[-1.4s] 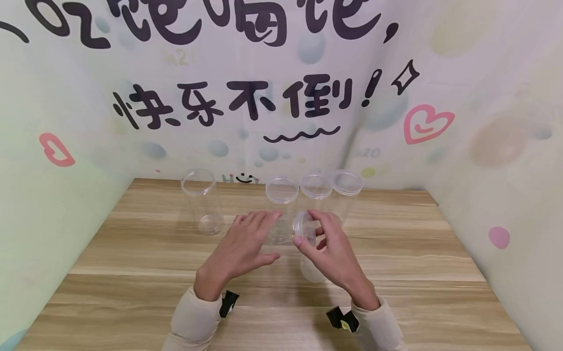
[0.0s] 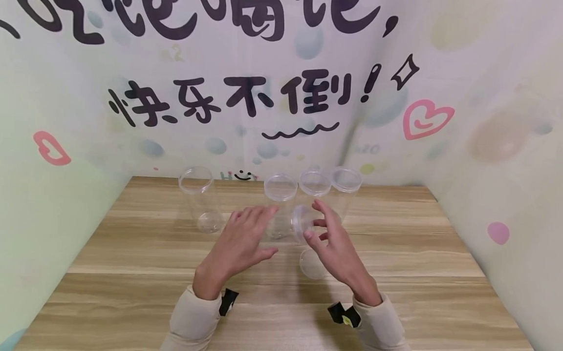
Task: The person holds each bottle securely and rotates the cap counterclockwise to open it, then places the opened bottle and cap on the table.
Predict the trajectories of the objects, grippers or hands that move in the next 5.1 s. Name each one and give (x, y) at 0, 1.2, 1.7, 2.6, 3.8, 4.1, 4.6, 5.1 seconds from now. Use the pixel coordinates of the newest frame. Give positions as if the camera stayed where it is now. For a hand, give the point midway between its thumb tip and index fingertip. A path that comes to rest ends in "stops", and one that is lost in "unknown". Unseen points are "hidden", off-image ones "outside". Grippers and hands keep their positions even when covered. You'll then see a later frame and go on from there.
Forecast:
clear plastic bottle: (270, 225) (271, 228) (272, 229) (272, 229) (273, 229) (272, 229) (270, 228) (247, 223)
right hand: (307, 214) (299, 224) (298, 228) (303, 222) (302, 223) (303, 223) (307, 219) (310, 219)

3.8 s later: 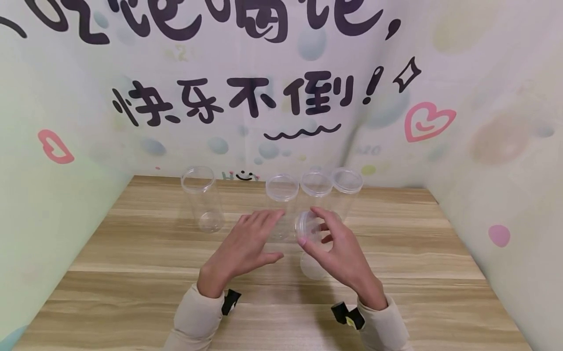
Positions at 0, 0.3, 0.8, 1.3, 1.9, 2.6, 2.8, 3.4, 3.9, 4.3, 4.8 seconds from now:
clear plastic bottle: (274, 229) (274, 229) (272, 228) (249, 222) (242, 211) (242, 205) (240, 204) stops
clear screw cap: (308, 227) (309, 226) (314, 223) (315, 222) (321, 222) (327, 222) (329, 222) (333, 222) (334, 223) (339, 225) (341, 227)
right hand: (303, 224) (304, 223) (309, 220) (311, 220) (314, 221) (321, 219) (323, 219) (328, 218) (328, 221) (333, 222) (335, 223)

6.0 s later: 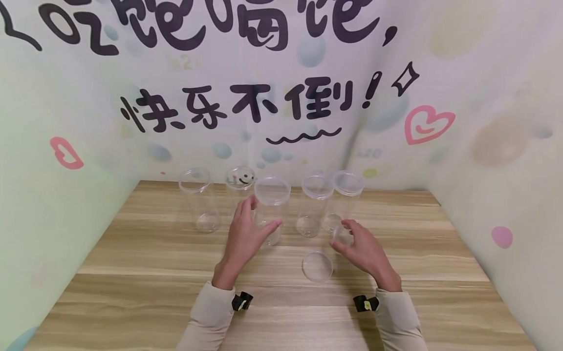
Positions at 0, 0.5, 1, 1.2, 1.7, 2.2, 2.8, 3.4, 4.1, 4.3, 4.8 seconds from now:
clear screw cap: (342, 234) (343, 236) (346, 241) (346, 243) (339, 249) (339, 250) (339, 249) (339, 249) hidden hidden hidden
clear plastic bottle: (271, 215) (269, 215) (268, 215) (268, 215) (267, 215) (269, 217) (269, 219) (275, 223) (284, 229) stops
clear screw cap: (272, 190) (270, 189) (268, 189) (268, 189) (270, 191) (276, 195) (277, 199) (287, 205) (304, 218) (308, 224) (309, 226)
left hand: (268, 210) (267, 209) (265, 208) (266, 208) (265, 208) (268, 209) (271, 213) (279, 218) (291, 226) (295, 228) (295, 232)
right hand: (336, 232) (338, 236) (343, 236) (346, 238) (341, 246) (340, 248) (338, 234) (329, 218) (306, 220) (304, 223) (304, 224)

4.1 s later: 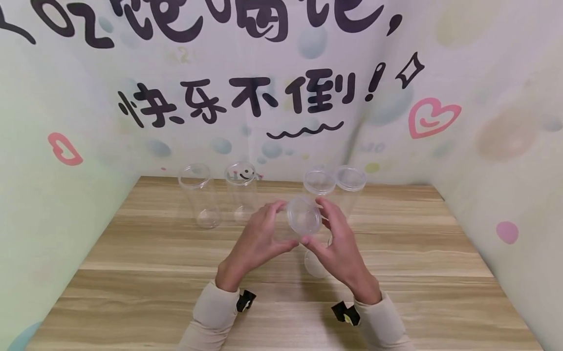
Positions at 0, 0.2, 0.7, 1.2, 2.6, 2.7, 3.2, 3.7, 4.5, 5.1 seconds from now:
clear screw cap: (304, 215) (309, 221) (310, 223) stops

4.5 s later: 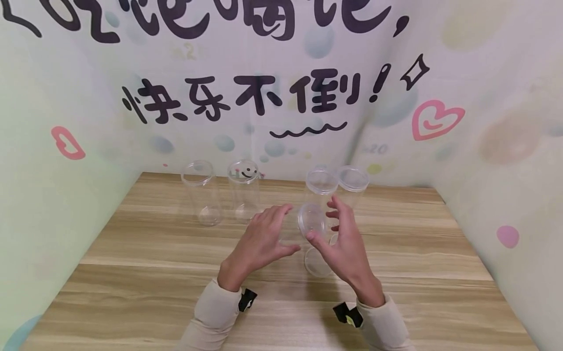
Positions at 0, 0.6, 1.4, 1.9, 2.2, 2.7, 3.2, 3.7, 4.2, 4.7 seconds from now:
right hand: (318, 213) (308, 223) (309, 224) (309, 224) (309, 225) (312, 219) (310, 222) stops

